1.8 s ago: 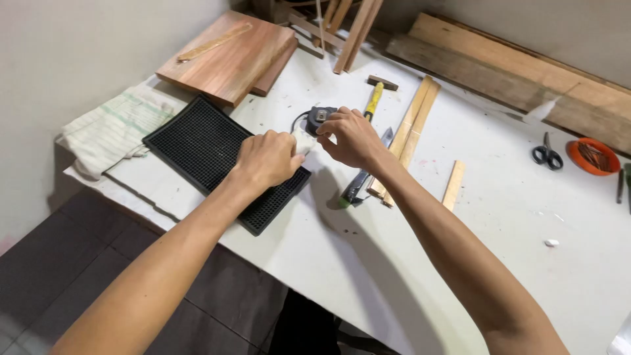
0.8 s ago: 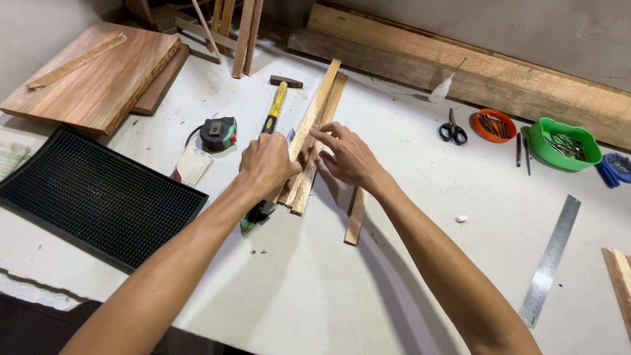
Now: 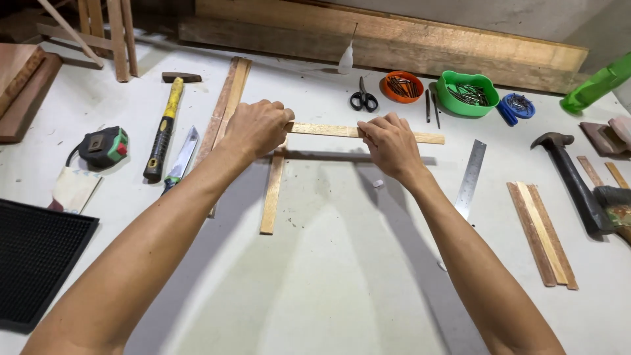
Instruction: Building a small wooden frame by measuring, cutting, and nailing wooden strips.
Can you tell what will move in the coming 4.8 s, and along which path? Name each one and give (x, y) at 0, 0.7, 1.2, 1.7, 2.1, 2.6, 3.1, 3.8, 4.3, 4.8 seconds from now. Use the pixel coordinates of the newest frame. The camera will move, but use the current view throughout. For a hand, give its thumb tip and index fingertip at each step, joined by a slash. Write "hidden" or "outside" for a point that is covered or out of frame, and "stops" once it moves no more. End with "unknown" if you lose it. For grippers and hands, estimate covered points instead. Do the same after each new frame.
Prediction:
short light wooden strip: (272, 190) (272, 190) (272, 190) (272, 190) (268, 188) (291, 171) (336, 170) (339, 171) stops
left hand: (283, 120)/(283, 126) (290, 129)/(292, 129) (287, 139)/(285, 135) (269, 165)/(259, 157) (274, 190)/(256, 188) (288, 168)/(297, 172) (341, 177)/(327, 148) (342, 172)/(333, 171) (351, 170)/(335, 170) (339, 129)/(344, 125)
right hand: (364, 137)/(360, 127) (363, 137)/(360, 132) (348, 143)/(347, 135) (293, 166)/(290, 156) (284, 180)/(275, 173) (296, 179)/(286, 153) (352, 164)/(346, 148) (361, 171)/(345, 148) (359, 165)/(349, 150) (356, 132)/(354, 123)

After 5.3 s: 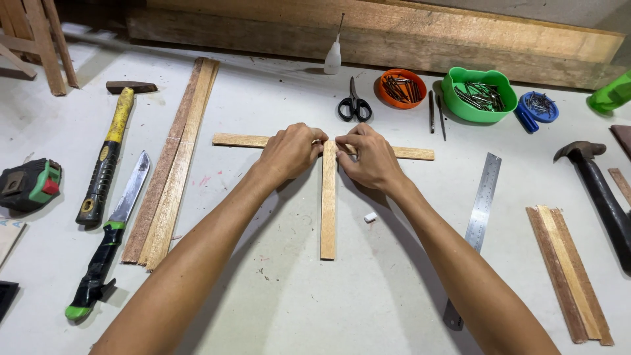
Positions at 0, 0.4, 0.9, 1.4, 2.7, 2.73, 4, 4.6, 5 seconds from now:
left hand: (322, 147)/(325, 144) (322, 148)/(325, 144) (330, 184)/(324, 142) (337, 185)/(324, 143) (319, 225)/(315, 209) (321, 227)/(317, 210) (524, 185)/(523, 171) (574, 94)/(567, 95) (554, 85)/(551, 91)
right hand: (339, 153)/(339, 143) (335, 159)/(339, 146) (338, 158)/(338, 141) (340, 165)/(341, 144) (372, 221)/(378, 215) (373, 226)/(379, 219) (610, 187)/(614, 178) (594, 107)/(594, 102) (567, 101)/(565, 99)

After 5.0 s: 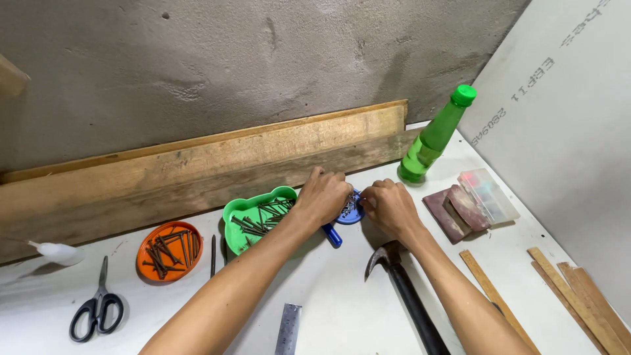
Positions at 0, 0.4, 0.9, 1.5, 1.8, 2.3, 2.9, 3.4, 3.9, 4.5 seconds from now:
small metal nail: hidden hidden hidden (302, 289) outside outside outside outside stops
left hand: (342, 192)/(345, 196) (341, 192)/(341, 196) (339, 204)/(336, 204) (293, 298)/(293, 291) outside outside outside outside outside outside
right hand: (365, 203)/(363, 199) (361, 197)/(363, 197) (364, 212)/(369, 209) (307, 304)/(310, 281) outside outside outside outside outside outside

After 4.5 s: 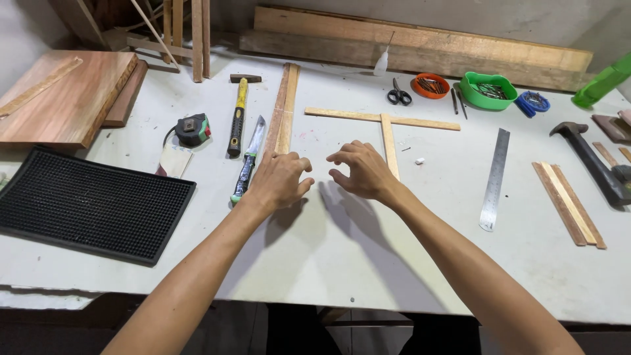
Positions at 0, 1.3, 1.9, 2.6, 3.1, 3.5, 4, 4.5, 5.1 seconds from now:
small hammer with yellow and black handle: (239, 113) (234, 108) (256, 117) (325, 178) (333, 170) stops
small metal nail: (406, 149) (406, 149) (406, 149) (406, 149) (406, 149) (406, 149) (405, 146) (400, 136) (400, 107)
left hand: (311, 183)/(307, 172) (242, 76)/(234, 75) (279, 82)/(268, 80) (342, 156)/(335, 152) (365, 142)/(358, 147) (397, 137)/(393, 144) (402, 149)/(395, 145) (397, 138)/(395, 140) (387, 109)/(384, 103)
right hand: (332, 174)/(329, 163) (252, 71)/(247, 62) (305, 81)/(297, 66) (372, 156)/(364, 142) (412, 147)/(407, 138) (414, 150)/(412, 147) (413, 145)/(414, 146) (405, 138)/(405, 138) (405, 104)/(403, 104)

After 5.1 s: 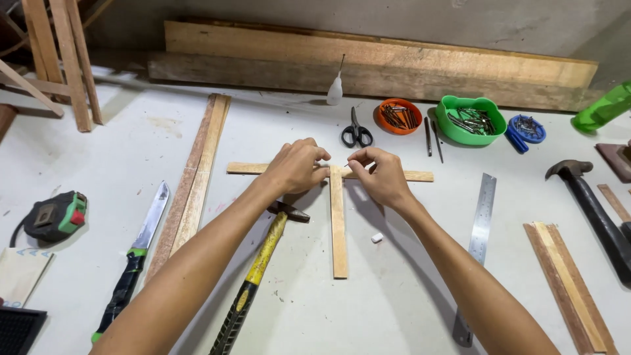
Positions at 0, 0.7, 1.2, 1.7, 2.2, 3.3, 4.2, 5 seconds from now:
small hammer with yellow and black handle: (251, 281) (251, 281) (251, 281) (251, 281) (251, 281) (248, 253) (274, 234) (279, 228)
small metal nail: (346, 165) (330, 203) (341, 204) (332, 198) stops
left hand: (328, 173)/(326, 160) (324, 207)/(325, 199) (339, 227)/(329, 196) (338, 227)/(329, 200) (337, 225)/(328, 195) (291, 205)/(286, 215) (306, 204)/(322, 183) (312, 200)/(327, 169)
right hand: (352, 163)/(351, 160) (338, 212)/(335, 209) (349, 205)/(348, 204) (338, 198)/(337, 197) (333, 201)/(336, 200) stops

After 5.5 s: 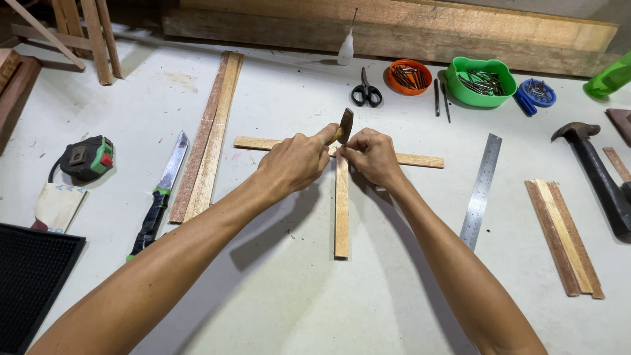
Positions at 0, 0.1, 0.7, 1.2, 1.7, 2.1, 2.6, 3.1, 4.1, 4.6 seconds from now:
small hammer with yellow and black handle: (293, 171) (290, 172) (251, 195) (242, 198) (242, 198) (242, 198) (242, 198) (242, 198) (250, 196) (288, 170)
left hand: (324, 151)/(334, 126) (321, 151)/(332, 126) (292, 184)/(287, 173) (344, 165)/(334, 138) (348, 172)/(342, 142) (346, 173)/(340, 143) (348, 173)/(341, 147) (350, 169)/(342, 146) (292, 186)/(280, 177) (314, 159)/(318, 147)
right hand: (341, 151)/(343, 152) (342, 151)/(343, 151) (341, 151)/(345, 151) (357, 147)/(354, 140) (354, 154)/(353, 148) (356, 150)/(355, 146) (346, 148)/(350, 148) stops

